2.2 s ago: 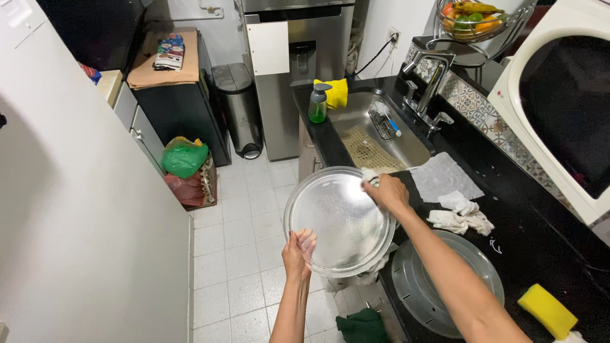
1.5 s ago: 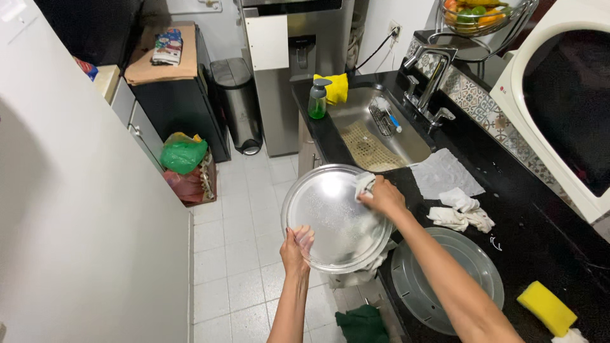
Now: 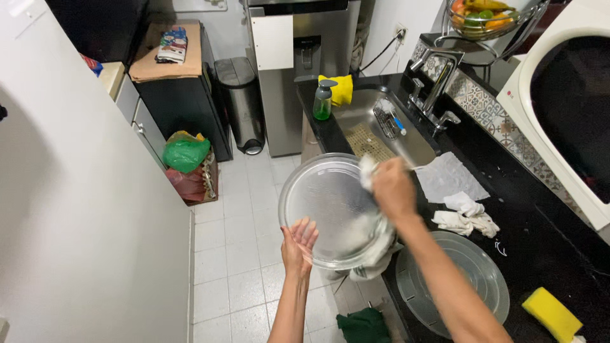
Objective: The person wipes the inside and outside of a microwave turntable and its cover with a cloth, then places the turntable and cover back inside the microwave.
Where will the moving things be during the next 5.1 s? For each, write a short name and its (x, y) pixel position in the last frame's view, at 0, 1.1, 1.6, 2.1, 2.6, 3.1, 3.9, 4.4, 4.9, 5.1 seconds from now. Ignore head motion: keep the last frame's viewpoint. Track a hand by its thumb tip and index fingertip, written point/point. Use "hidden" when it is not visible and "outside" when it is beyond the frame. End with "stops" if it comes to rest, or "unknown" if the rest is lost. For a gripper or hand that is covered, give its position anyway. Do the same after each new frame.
round glass turntable plate: (335, 212) (342, 219) (342, 220) (341, 222) (340, 221) (348, 221) (331, 216) (329, 219) stops
green and white dish cloth: (375, 238) (387, 226) (387, 223) (381, 229) (376, 229) (378, 234) (365, 262) (337, 308) (337, 315) (347, 300)
left hand: (280, 226)/(300, 222) (289, 228)/(307, 224) (289, 230)/(307, 225) (289, 232)/(307, 227) (286, 231)/(305, 226) (288, 226)/(308, 226) (275, 227)/(297, 225) (275, 235)/(295, 231) stops
right hand: (379, 179)/(381, 183) (345, 178)/(344, 186) (340, 181)/(342, 188) (322, 212)/(322, 219) (300, 201)/(304, 208) (309, 202)/(314, 207) (372, 206)/(375, 206) (314, 268)/(314, 262) (323, 273)/(326, 273) (317, 236)/(322, 242)

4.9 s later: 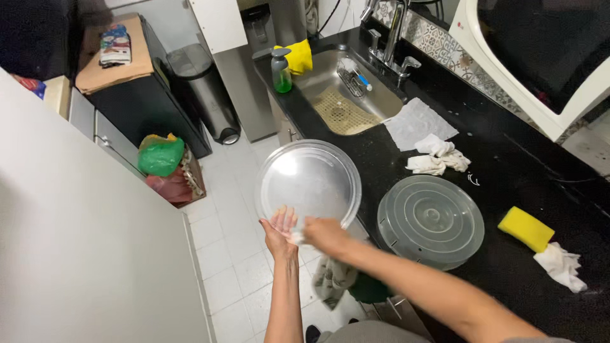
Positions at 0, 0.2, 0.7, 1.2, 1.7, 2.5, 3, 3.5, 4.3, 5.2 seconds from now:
round glass turntable plate: (308, 191) (310, 191) (302, 202) (279, 202) (279, 197) (305, 188) (404, 213) (503, 234) (531, 228) (501, 88)
green and white dish cloth: (330, 274) (336, 258) (329, 261) (348, 158) (348, 103) (345, 143) stops
white microwave door with dark window: (534, 46) (534, 46) (534, 46) (534, 46) (534, 46) (534, 46) (534, 46) (534, 46) outside outside
left hand: (259, 219)/(279, 211) (262, 219)/(281, 210) (256, 224)/(270, 220) (237, 233)/(254, 222) (236, 225)/(253, 217) (251, 207)/(272, 203) (330, 194)/(350, 201) (451, 126)/(476, 138) (466, 138)/(457, 118) (357, 74)/(357, 74)
right hand: (309, 240)/(313, 239) (297, 207)/(304, 211) (309, 229)/(312, 226) (308, 22)/(310, 20) outside (347, 163)/(344, 157) (463, 207)/(444, 213) (601, 244)/(560, 240) outside/(588, 238) (557, 109)/(545, 106)

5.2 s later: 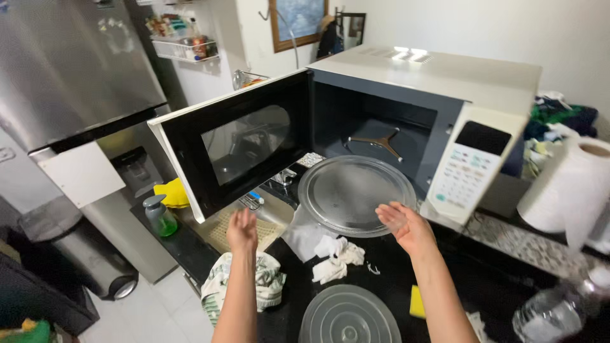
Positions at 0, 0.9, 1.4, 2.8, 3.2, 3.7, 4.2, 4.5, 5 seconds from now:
round glass turntable plate: (356, 195) (377, 157) (371, 156) (380, 146) stops
white microwave door with dark window: (240, 143) (239, 142) (236, 148) (244, 142) (238, 128) (242, 119) (275, 112) stops
left hand: (235, 209)/(236, 208) (251, 179)/(250, 182) (305, 175)/(322, 152) (286, 166)/(293, 148) (282, 162)/(290, 149) (272, 169)/(285, 155) (304, 173)/(314, 153) (333, 174)/(346, 152) (326, 174)/(336, 151)
right hand: (400, 205)/(391, 203) (382, 171)/(387, 167) (383, 170)/(386, 168) (376, 170)/(382, 171) (378, 179)/(377, 161) (390, 179)/(385, 169) (389, 190)/(377, 161) (389, 191)/(379, 160) (390, 191)/(383, 162)

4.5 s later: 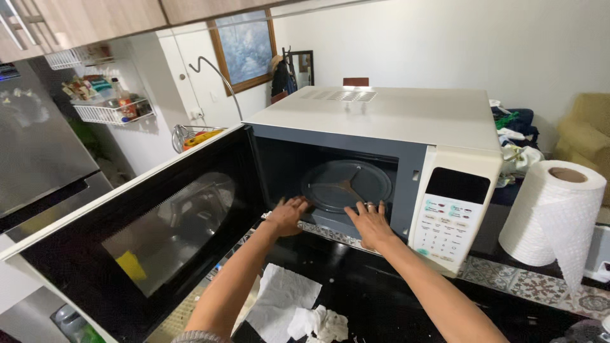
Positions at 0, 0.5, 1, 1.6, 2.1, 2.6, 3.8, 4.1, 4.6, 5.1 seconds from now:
translucent plastic microwave cover: hidden hidden outside outside outside outside outside (346, 293) (329, 233) (334, 186)
white microwave door with dark window: (164, 238) (164, 238) (160, 289) (149, 266) (147, 254) (151, 255) (159, 253) (164, 241) (175, 254) (175, 254)
left hand: (301, 232)/(311, 204) (292, 234)/(299, 206) (255, 271)/(252, 249) (199, 301)/(202, 285) (190, 305)/(190, 290) (195, 319)/(196, 295) outside outside (297, 273)/(264, 246) (315, 216)/(291, 192)
right hand: (366, 244)/(348, 209) (368, 243)/(353, 210) (361, 260)/(351, 232) (371, 267)/(363, 237) (359, 303)/(358, 274) outside outside (393, 335)/(381, 335) (365, 270)/(367, 277) (362, 200)/(376, 209)

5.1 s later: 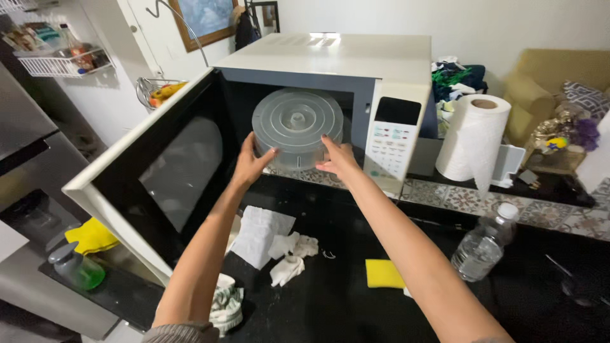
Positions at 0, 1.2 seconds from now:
translucent plastic microwave cover: (297, 127) (313, 124)
left hand: (281, 148)/(258, 130) (289, 154)/(292, 137)
right hand: (321, 134)/(334, 145) (328, 138)/(342, 132)

